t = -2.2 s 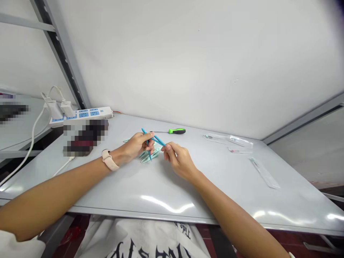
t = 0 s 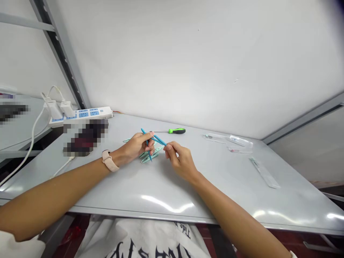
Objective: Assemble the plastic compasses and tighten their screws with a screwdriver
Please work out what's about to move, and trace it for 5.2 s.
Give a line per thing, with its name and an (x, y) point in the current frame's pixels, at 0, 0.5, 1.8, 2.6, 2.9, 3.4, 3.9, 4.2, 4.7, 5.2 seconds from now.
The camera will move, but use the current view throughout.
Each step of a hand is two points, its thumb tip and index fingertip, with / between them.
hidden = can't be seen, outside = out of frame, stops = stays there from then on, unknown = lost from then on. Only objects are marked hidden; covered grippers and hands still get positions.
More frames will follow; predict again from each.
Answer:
blue plastic compass: (154, 138) (153, 138) (152, 137) (154, 136) (153, 136) (154, 137) (154, 137) (154, 137) (156, 139) (161, 134)
left hand: (156, 132)/(149, 146) (155, 131)/(148, 145) (153, 131)/(147, 144) (155, 133)/(143, 141) (155, 133)/(143, 141) (155, 133)/(144, 142) (155, 133)/(144, 142) (155, 133)/(144, 143) (157, 134)/(155, 144) (163, 143)/(162, 142)
right hand: (167, 145)/(165, 153) (166, 146)/(166, 147) (166, 146)/(165, 149) (166, 147)/(166, 148) (165, 146)/(167, 150) (168, 144)/(166, 156) (167, 146)/(166, 151) (168, 145)/(165, 153) (171, 141)/(170, 151) (174, 139)/(171, 149)

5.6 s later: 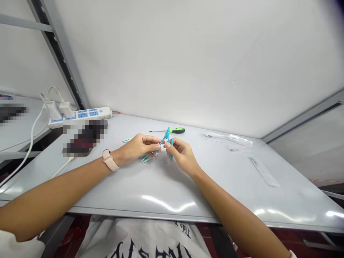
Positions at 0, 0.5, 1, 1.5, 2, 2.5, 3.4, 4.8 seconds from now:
blue plastic compass: (166, 141) (169, 144) (173, 140) stops
left hand: (165, 147)/(165, 148) (162, 141)/(159, 149) (158, 140)/(148, 146) (160, 141)/(148, 147) (160, 143)/(148, 147) (160, 145)/(149, 149) stops
right hand: (165, 142)/(170, 152) (164, 142)/(165, 151) (172, 137)/(169, 144) stops

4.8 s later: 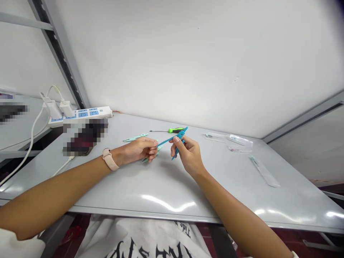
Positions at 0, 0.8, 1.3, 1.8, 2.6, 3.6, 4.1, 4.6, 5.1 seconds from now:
blue plastic compass: (175, 139) (176, 138) (176, 138) (162, 155) (159, 163) (162, 155) (161, 154) (170, 153) (168, 159)
mint green plastic compass: (135, 138) hidden hidden hidden hidden (143, 140) (148, 145) (147, 145) (149, 148)
left hand: (162, 145)/(149, 151) (161, 144)/(149, 145) (160, 142)/(147, 144) (152, 137)/(142, 138) (145, 141)/(143, 139) (143, 142)/(143, 141) (148, 144)/(147, 146) (149, 144)/(148, 145) (151, 149)/(151, 151)
right hand: (173, 136)/(170, 144) (179, 133)/(169, 138) (174, 135)/(176, 149) (159, 158)/(165, 160) (160, 168)/(159, 164) (169, 157)/(161, 155) (166, 154)/(161, 154) (169, 147)/(168, 145) (169, 151)/(168, 152)

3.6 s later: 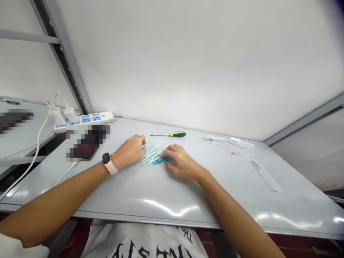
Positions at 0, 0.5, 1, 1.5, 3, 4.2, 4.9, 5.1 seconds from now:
blue plastic compass: (163, 160) (162, 159) (171, 158) (169, 164) (167, 161) (163, 155) (166, 156) (167, 158)
mint green plastic compass: (144, 145) (149, 150) (149, 151) (150, 153) (151, 153) (149, 151) stops
mint green plastic compass: (153, 158) (153, 158) (153, 158) (157, 161) (160, 157) (159, 154) stops
left hand: (144, 147)/(145, 146) (149, 149)/(148, 151) (150, 149)/(149, 150) (152, 154)/(152, 156) (156, 169)/(147, 162) (152, 152)/(156, 153) unknown
right hand: (170, 162)/(162, 160) (167, 159)/(162, 159) (170, 153)/(169, 150) (169, 156)/(169, 157) (164, 167)/(164, 156) (163, 156)/(167, 154) (164, 161)/(168, 155) (164, 160)/(169, 155)

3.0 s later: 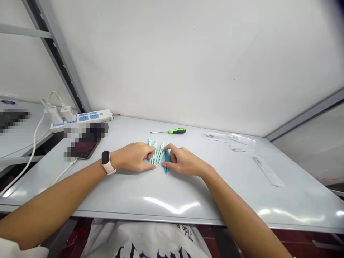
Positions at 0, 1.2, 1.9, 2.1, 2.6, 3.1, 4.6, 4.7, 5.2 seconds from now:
blue plastic compass: (167, 158) (163, 152) (166, 153) (166, 155) (167, 155) (165, 152) stops
left hand: (155, 166)/(147, 160) (152, 150)/(156, 150) unknown
right hand: (164, 164)/(163, 153) (163, 153)/(167, 151) (164, 158)/(168, 152) (164, 157)/(169, 152) (165, 156)/(169, 152) (165, 153)/(166, 149) stops

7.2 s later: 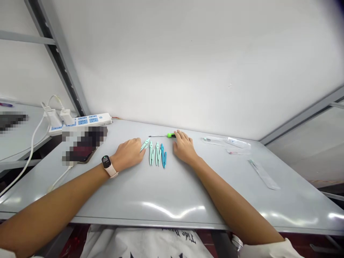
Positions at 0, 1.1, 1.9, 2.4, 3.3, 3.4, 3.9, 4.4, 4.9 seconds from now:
mint green plastic compass: (144, 146) (141, 137) (143, 135) (144, 135) (144, 135) (144, 135) (145, 135) (141, 134) (141, 134)
green and black screwdriver: (169, 135) (168, 148) (168, 149) (170, 149) (169, 150) (169, 150) (170, 150) (168, 144) (169, 143)
left hand: (144, 148)/(140, 150) (142, 140)/(143, 133) (145, 140)/(146, 138) (144, 139)/(145, 138) (144, 139)/(145, 140) (144, 139)/(145, 140) stops
right hand: (176, 142)/(173, 133) (169, 150)/(171, 154) (169, 152)/(169, 156) (170, 153)/(170, 156) (170, 151)/(170, 159) (170, 155)/(167, 154) (177, 148)/(172, 152) (182, 140)/(178, 145) (178, 143)/(180, 144)

